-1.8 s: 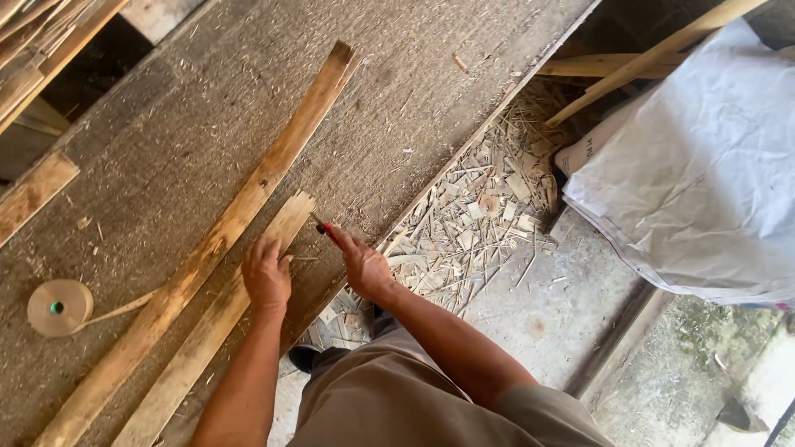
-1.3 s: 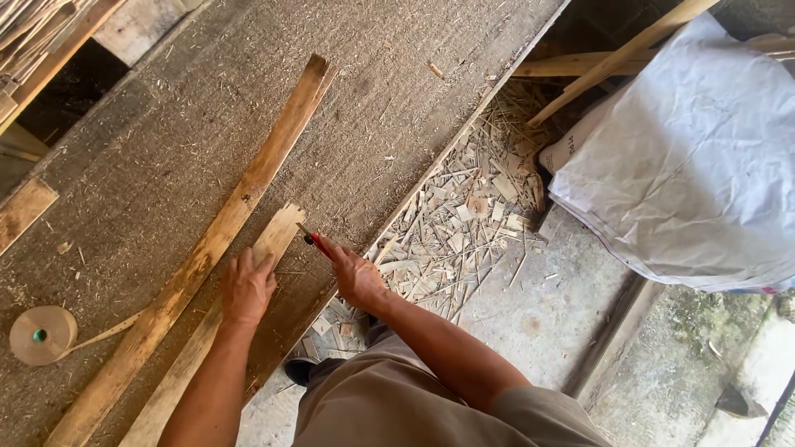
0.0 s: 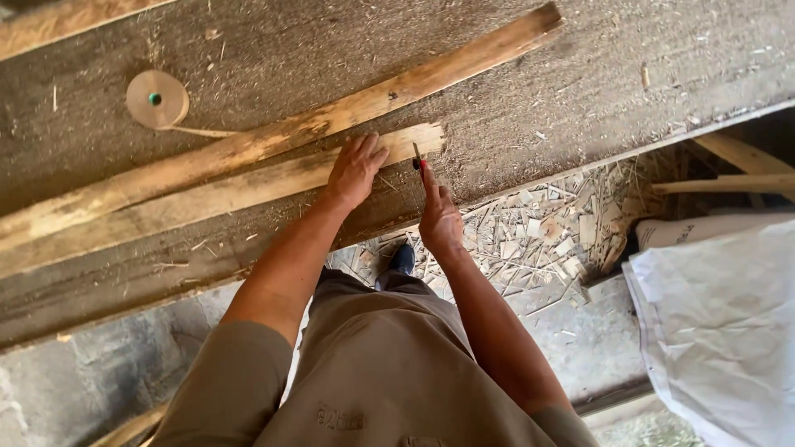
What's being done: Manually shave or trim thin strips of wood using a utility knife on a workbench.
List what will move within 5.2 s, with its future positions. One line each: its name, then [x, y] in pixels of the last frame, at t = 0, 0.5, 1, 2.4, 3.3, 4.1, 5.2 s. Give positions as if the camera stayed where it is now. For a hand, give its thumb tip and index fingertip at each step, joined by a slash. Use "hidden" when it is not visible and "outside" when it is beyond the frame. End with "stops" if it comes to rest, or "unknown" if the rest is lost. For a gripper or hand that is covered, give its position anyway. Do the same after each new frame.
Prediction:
red utility knife: [422, 168] [417, 150] [416, 148] [413, 149] [414, 156] [414, 161] [408, 135]
pale straight wood strip: [199, 202] [212, 189] [220, 184] [230, 182] [230, 179] stops
left hand: [364, 170]/[386, 148] [383, 163]/[400, 141] [392, 158]/[404, 143] [392, 147]/[404, 134] [406, 139]/[400, 134] [399, 139]/[400, 131] [396, 148]/[398, 132]
right hand: [437, 210]/[429, 161] [435, 203]/[426, 149] [433, 201]/[424, 147] [430, 199]/[418, 148] [431, 204]/[421, 153] [437, 209]/[421, 161] [426, 178]/[414, 134]

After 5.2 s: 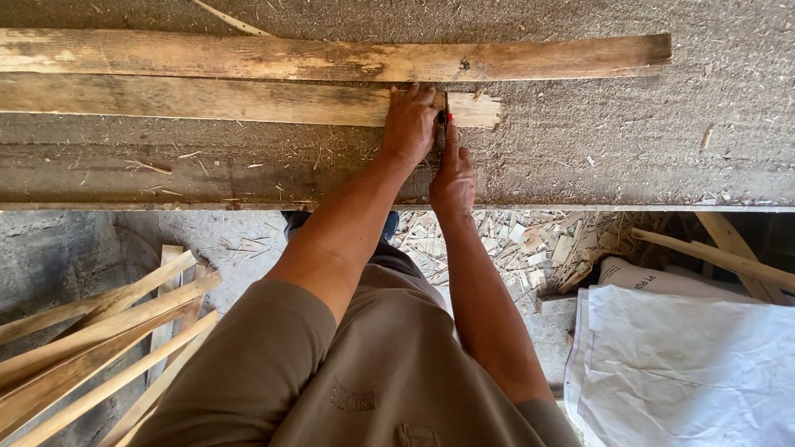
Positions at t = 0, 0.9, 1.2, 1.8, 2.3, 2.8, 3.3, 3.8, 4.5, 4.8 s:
red utility knife: [448, 119] [445, 119] [444, 123] [445, 138] [447, 150] [451, 113] [449, 113] [448, 112] [446, 104] [445, 115]
left hand: [428, 129]/[435, 112] [421, 117]/[428, 117] [426, 119]/[429, 119] [436, 118]/[433, 114] [431, 117]/[433, 112] [433, 106]/[434, 111] [430, 111]/[433, 116] [430, 110]/[435, 112] [426, 118]/[431, 113] [424, 122]/[432, 112]
right hand: [451, 172]/[455, 120] [456, 167]/[452, 117] [455, 175]/[451, 123] [457, 190]/[451, 138] [462, 188]/[454, 144] [457, 159]/[457, 112] [455, 161]/[457, 112] [456, 161]/[456, 112] [461, 155]/[455, 104] [463, 159]/[456, 114]

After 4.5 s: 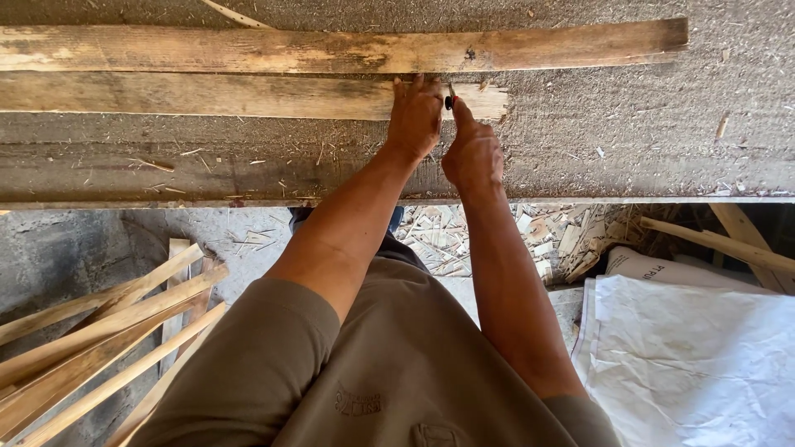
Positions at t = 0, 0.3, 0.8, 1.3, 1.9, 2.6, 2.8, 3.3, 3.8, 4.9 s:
red utility knife: [452, 102] [451, 112] [451, 129] [457, 147] [451, 114] [448, 108] [447, 120] [448, 146] [543, 132] [540, 128]
pale straight wood strip: [230, 96] [228, 94] [228, 99] [221, 103] [222, 100] [222, 99] [223, 101] [219, 98] [213, 102] [149, 112]
left hand: [431, 115]/[436, 110] [429, 119]/[437, 109] [429, 118]/[436, 115] [431, 108]/[435, 109] [433, 112]/[439, 107] [429, 117]/[433, 117] [428, 126]/[435, 119] [427, 109]/[433, 116] [426, 114]/[433, 91] [411, 163]/[429, 107]
right hand: [468, 154]/[462, 101] [470, 158]/[462, 112] [469, 173]/[461, 129] [465, 185]/[461, 145] [458, 160]/[459, 114] [455, 163]/[459, 107] [459, 171]/[458, 115] [462, 196]/[455, 150] [520, 194]/[553, 139] [463, 125]/[476, 128]

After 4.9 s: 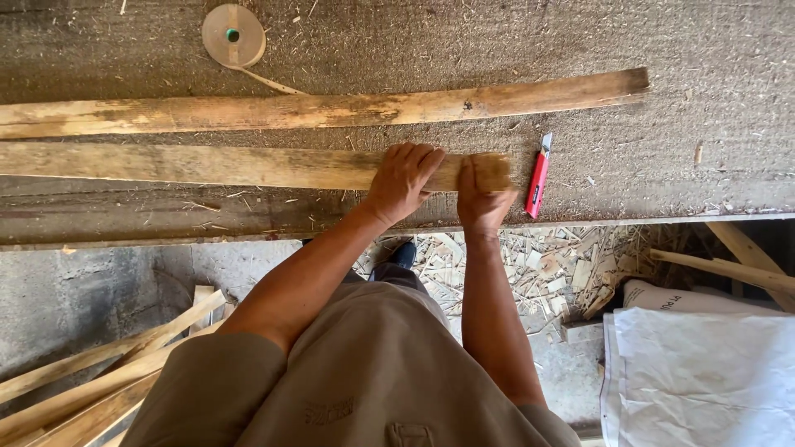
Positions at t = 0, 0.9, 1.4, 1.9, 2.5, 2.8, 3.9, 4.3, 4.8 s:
pale straight wood strip: [217, 165] [216, 177] [164, 180] [168, 190] [143, 203] [139, 205] [129, 200] [116, 209] [111, 197]
left hand: [428, 194]/[441, 146] [439, 208]/[450, 169] [396, 218]/[369, 152] [303, 212]/[279, 165] [290, 212]/[269, 169] [276, 202]/[269, 170] [237, 207]/[199, 185] [190, 207]/[166, 198] [138, 196]/[92, 180]
right hand: [470, 159]/[482, 161] [509, 165]/[495, 153] [457, 179]/[456, 177] [459, 167]/[455, 170] [442, 160]/[440, 162] [440, 160]/[443, 158] [420, 183]/[452, 156] [421, 180]/[445, 154] [416, 168]/[447, 154]

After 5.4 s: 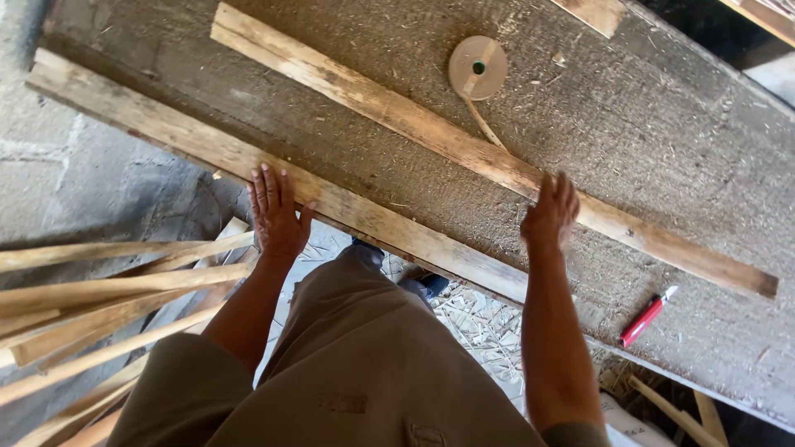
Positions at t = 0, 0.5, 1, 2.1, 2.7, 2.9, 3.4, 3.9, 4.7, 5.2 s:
pale straight wood strip: [280, 178] [287, 165] [301, 169] stops
curved knotty wood strip: [491, 161] [494, 161] [494, 175] [492, 174] [500, 174] [507, 188] [464, 213] [453, 219] [394, 205] [323, 187]
left hand: [314, 200]/[282, 168] [324, 195]/[293, 163] [353, 168]/[327, 127] [382, 157]/[370, 101] [393, 151]/[374, 101] [399, 147]/[379, 105] [408, 165]/[399, 142] [404, 174]/[398, 150] [392, 214]/[365, 194] [278, 163]/[246, 142]
right hand: [538, 210]/[544, 174] [545, 197]/[552, 168] [547, 187]/[556, 186] [548, 193]/[553, 190] [563, 190]/[557, 193] [586, 192]/[575, 197] [526, 260]/[516, 271] [506, 275]/[503, 289] [432, 241]/[432, 246] [437, 245]/[436, 234]

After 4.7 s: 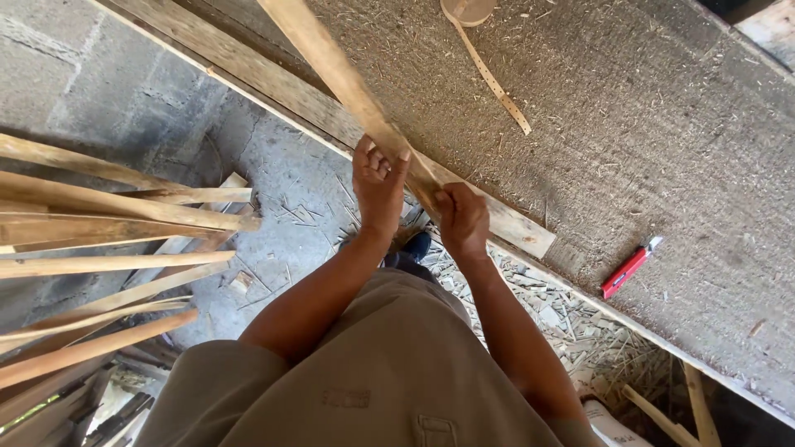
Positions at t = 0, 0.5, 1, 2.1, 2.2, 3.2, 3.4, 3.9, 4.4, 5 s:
red utility knife: [629, 268] [629, 268] [629, 268] [621, 230] [622, 232] [608, 240] [576, 186] outside outside outside
curved knotty wood strip: [404, 159] [322, 126] [326, 120] [177, 61] [154, 74] [235, 135] [237, 133] [239, 118] [246, 108] [252, 107]
left hand: [402, 152]/[376, 131] [290, 78]/[258, 57] [283, 84]/[277, 93] outside [47, 1]/[46, 2] [269, 140]/[235, 99] [269, 134]/[239, 96] [268, 127]/[244, 95] [270, 116]/[245, 84] [274, 116]/[251, 80]
right hand: [441, 188]/[440, 195] [445, 192]/[445, 180] [447, 218]/[446, 227] [579, 242]/[595, 233] [589, 247]/[617, 236] [614, 228]/[616, 235] [594, 172]/[603, 168] outside outside outside

